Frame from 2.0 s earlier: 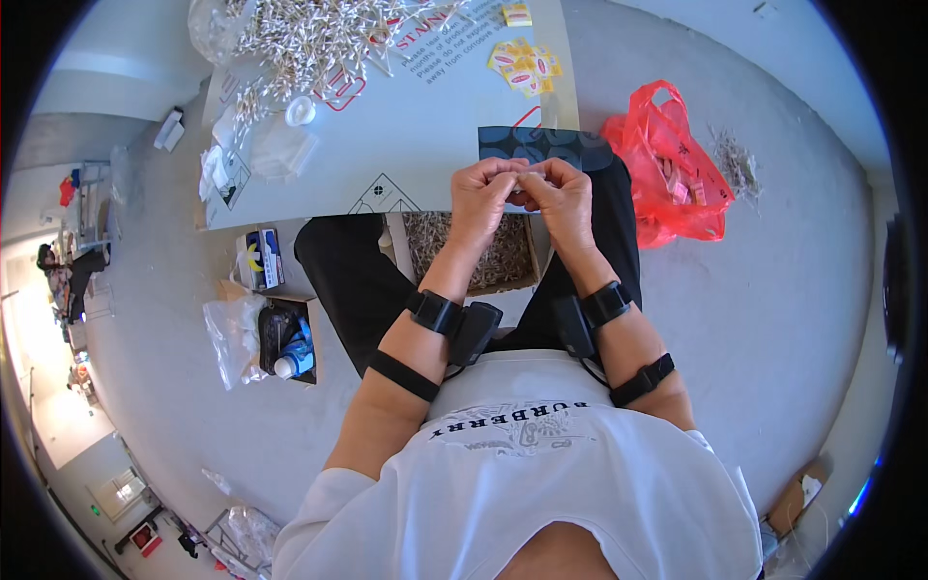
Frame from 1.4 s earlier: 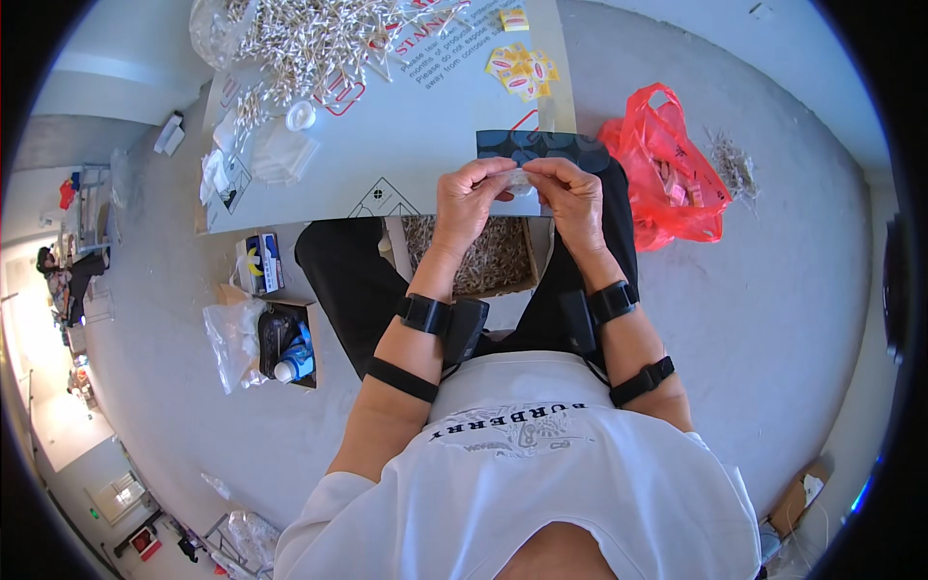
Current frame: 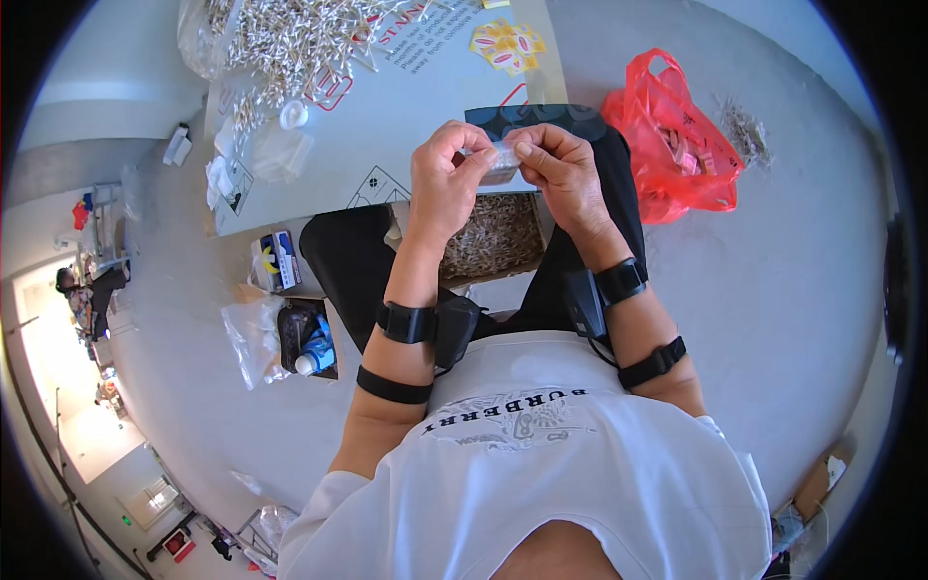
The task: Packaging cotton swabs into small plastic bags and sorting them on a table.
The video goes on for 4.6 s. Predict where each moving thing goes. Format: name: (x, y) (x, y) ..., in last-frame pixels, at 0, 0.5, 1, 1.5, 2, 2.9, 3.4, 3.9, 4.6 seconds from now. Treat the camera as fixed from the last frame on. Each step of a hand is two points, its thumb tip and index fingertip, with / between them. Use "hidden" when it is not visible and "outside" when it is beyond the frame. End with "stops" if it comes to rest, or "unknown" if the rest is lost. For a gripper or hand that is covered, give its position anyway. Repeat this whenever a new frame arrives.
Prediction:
small clear zip bag of cotton swabs with yellow label: (499, 162) (502, 148) (503, 144) (498, 141) (495, 140) (509, 152) (504, 152) stops
left hand: (494, 154)/(487, 154) (506, 159)/(497, 144) (508, 155)/(488, 130) (505, 153)/(483, 137) (477, 131)/(477, 140) (504, 152)/(505, 157) (504, 156)/(505, 158) (498, 151)/(499, 157) (499, 160)/(497, 150)
right hand: (518, 144)/(512, 148) (536, 135)/(527, 135) (528, 141)/(525, 128) (514, 148)/(506, 135) (532, 132)/(530, 119) (519, 148)/(514, 155) (509, 147)/(512, 158) (509, 151)/(507, 159) (502, 148)/(503, 158)

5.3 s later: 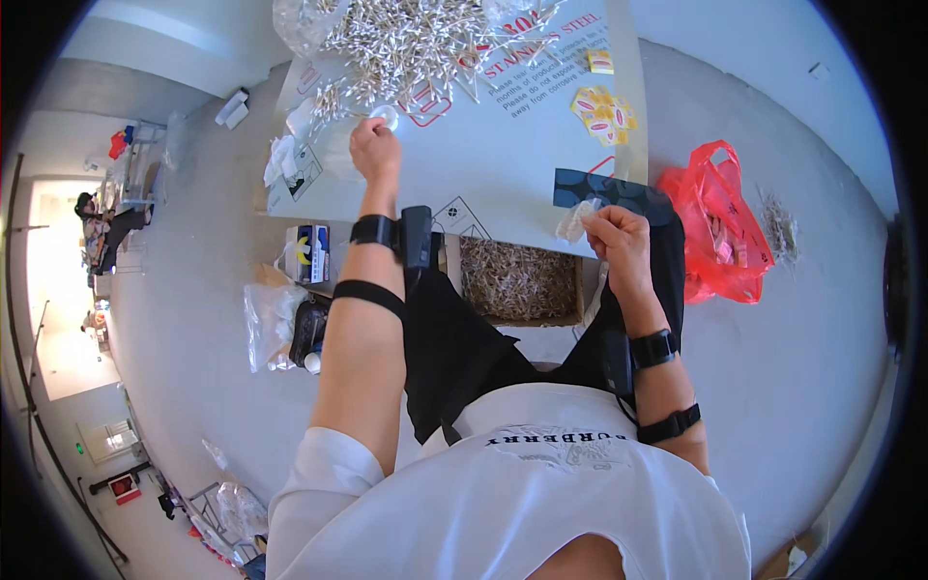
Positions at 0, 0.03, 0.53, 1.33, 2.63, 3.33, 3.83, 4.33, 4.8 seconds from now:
small clear zip bag of cotton swabs with yellow label: (577, 222) (577, 218) (576, 222) (585, 218) (564, 214) (569, 207) (590, 212) (599, 212) (598, 212)
left hand: (386, 123)/(387, 121) (377, 119)/(378, 117) (379, 114)/(379, 111) (576, 230)/(573, 221) (559, 209)/(556, 219) (538, 198)/(533, 206) (553, 206)/(548, 203) (565, 209)/(560, 206) (551, 204)/(562, 202)
right hand: (586, 217)/(589, 231) (587, 217)/(590, 231) (591, 219)/(594, 232) (589, 214)/(583, 225) (570, 209)/(570, 216) (610, 195)/(599, 193) (603, 199)/(594, 200) (606, 201)/(604, 205) (611, 197)/(605, 203)

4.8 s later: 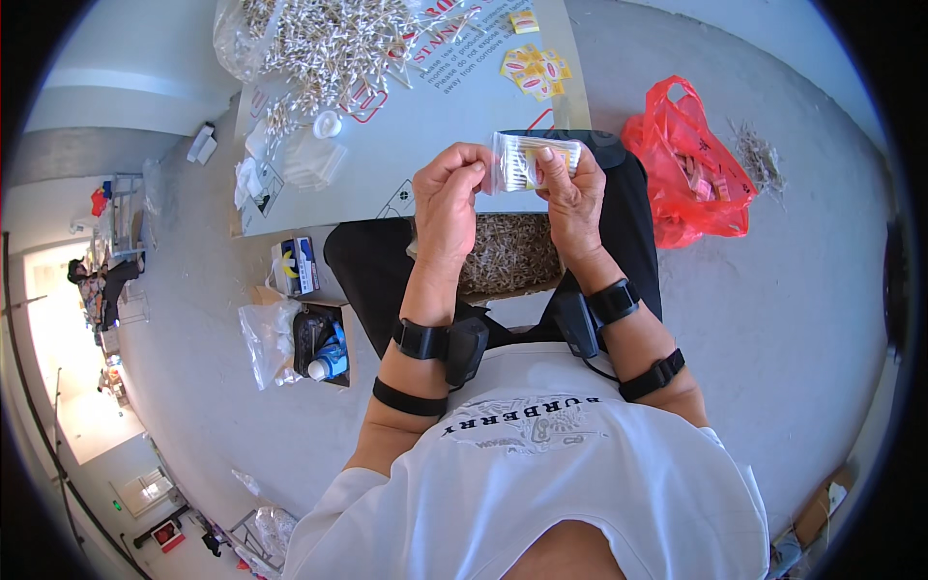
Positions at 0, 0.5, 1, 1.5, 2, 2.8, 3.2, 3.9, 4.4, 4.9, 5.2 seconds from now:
small clear zip bag of cotton swabs with yellow label: (532, 164) (530, 168) (530, 168) (530, 172) (527, 171) (526, 172) (542, 174) (572, 186) (581, 187) (579, 188) (569, 176)
wooden cotton swab: hidden hidden hidden hidden (504, 167) (511, 165) hidden hidden (491, 220) hidden hidden
left hand: (482, 167)/(492, 162) (490, 168)/(489, 169) (491, 168)/(491, 169) (492, 173)/(489, 177) (486, 167)/(483, 172) (497, 169)/(495, 172) (487, 157)/(481, 164) (540, 181)/(528, 174) (487, 217)/(483, 211) (418, 87)/(407, 93) (404, 101)/(395, 106)
right hand: (542, 147)/(541, 154) (532, 154)/(538, 162) (536, 152)/(539, 161) (545, 150)/(539, 165) (562, 144)/(540, 159) (560, 142)/(537, 160) (572, 145)/(541, 160) (588, 144)/(550, 168) (592, 146)/(568, 180) (592, 151)/(564, 176) (591, 147)/(561, 167)

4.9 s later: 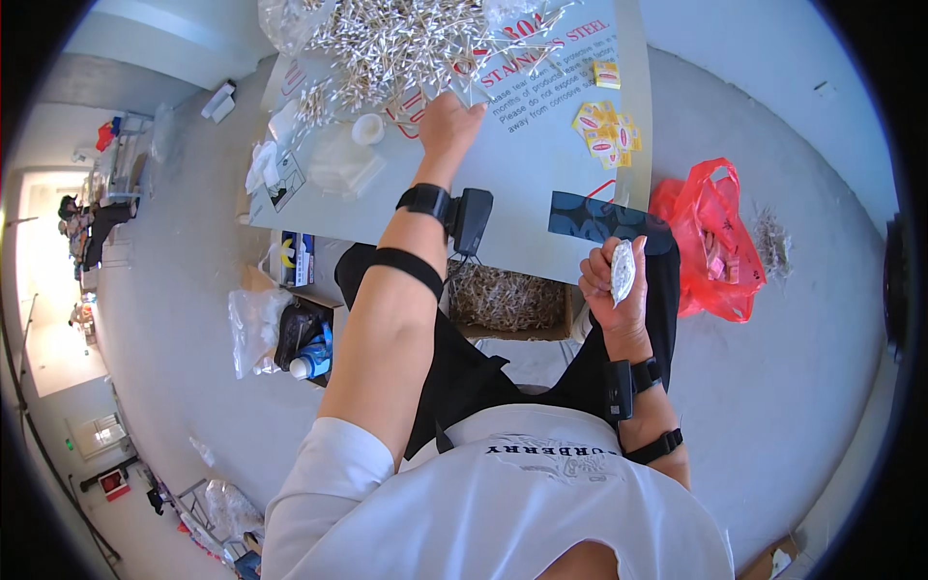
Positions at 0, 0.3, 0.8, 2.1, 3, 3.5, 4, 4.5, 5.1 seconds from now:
small clear zip bag of cotton swabs with yellow label: (622, 271) (616, 257) (605, 249) (588, 266) (579, 270) (581, 277) (586, 274) (618, 268) (606, 260)
wooden cotton swab: hidden (461, 100) (550, 241) (555, 272) (574, 276) hidden hidden hidden hidden
left hand: (474, 110)/(459, 112) (454, 120)/(442, 123) (519, 259)/(518, 254) (514, 274)/(525, 271) (555, 277)/(559, 269) (571, 275)/(554, 268) (580, 276)/(565, 264) (629, 320)/(620, 312) (611, 291)/(602, 275)
right hand: (644, 235)/(612, 257) (644, 232)/(612, 246) (648, 228)/(613, 231) (634, 230)/(600, 248) (618, 229)/(587, 252) (621, 231)/(586, 252) (626, 231)/(590, 247) (649, 241)/(603, 256) (640, 241)/(603, 228)

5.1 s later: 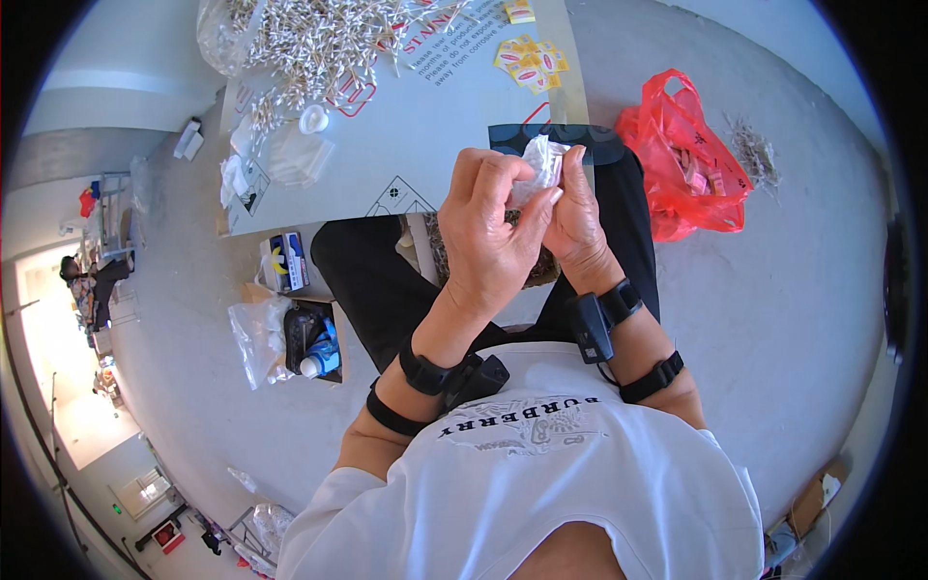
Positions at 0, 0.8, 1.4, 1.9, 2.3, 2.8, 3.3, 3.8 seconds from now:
small clear zip bag of cotton swabs with yellow label: (541, 168) (531, 167) (524, 168) (525, 175) (552, 198) (566, 207) (554, 196) (508, 164)
left hand: (546, 190)/(525, 173) (521, 181)/(508, 169) (509, 171)/(499, 175) (556, 182)/(525, 147) (551, 199)/(552, 158) (562, 214)/(561, 172) (553, 201)/(555, 164) (530, 175)/(512, 151)
right hand: (580, 148)/(538, 144) (572, 144)/(543, 145) (568, 146)/(536, 146) (564, 152)/(514, 153) (561, 155)/(532, 152) (549, 156)/(527, 149) (555, 157)/(530, 146) (541, 175)/(526, 151)

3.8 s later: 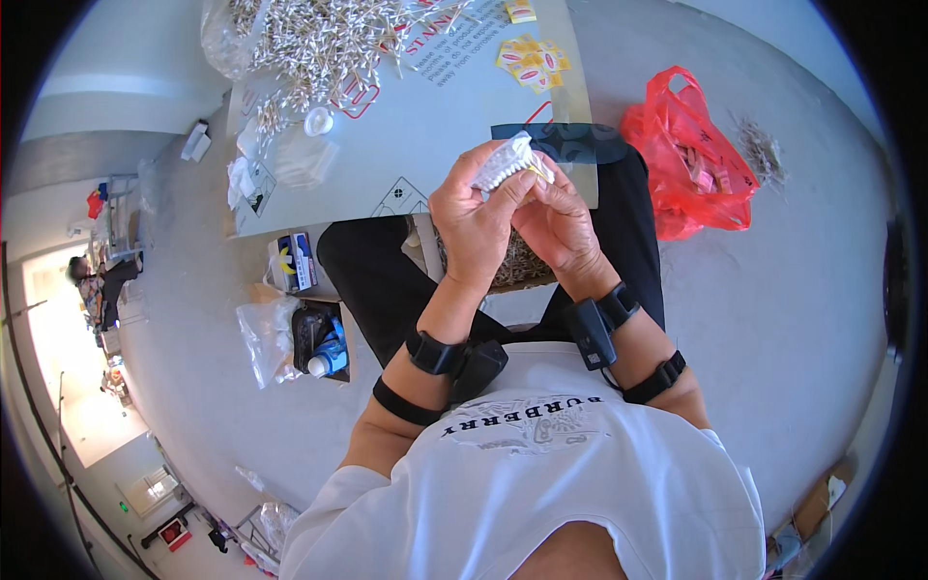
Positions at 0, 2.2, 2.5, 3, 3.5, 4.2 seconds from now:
small clear zip bag of cotton swabs with yellow label: (509, 164) (536, 180) (518, 175) stops
left hand: (530, 175)/(512, 150) (519, 181)/(515, 166) (505, 170)/(507, 163) (507, 180)/(513, 173) (499, 194)/(494, 185) (495, 185)/(494, 181)
right hand: (542, 174)/(527, 151) (540, 174)/(536, 160) (540, 170)/(546, 137) (528, 178)/(523, 167) (530, 174)/(527, 174) (534, 171)/(529, 163)

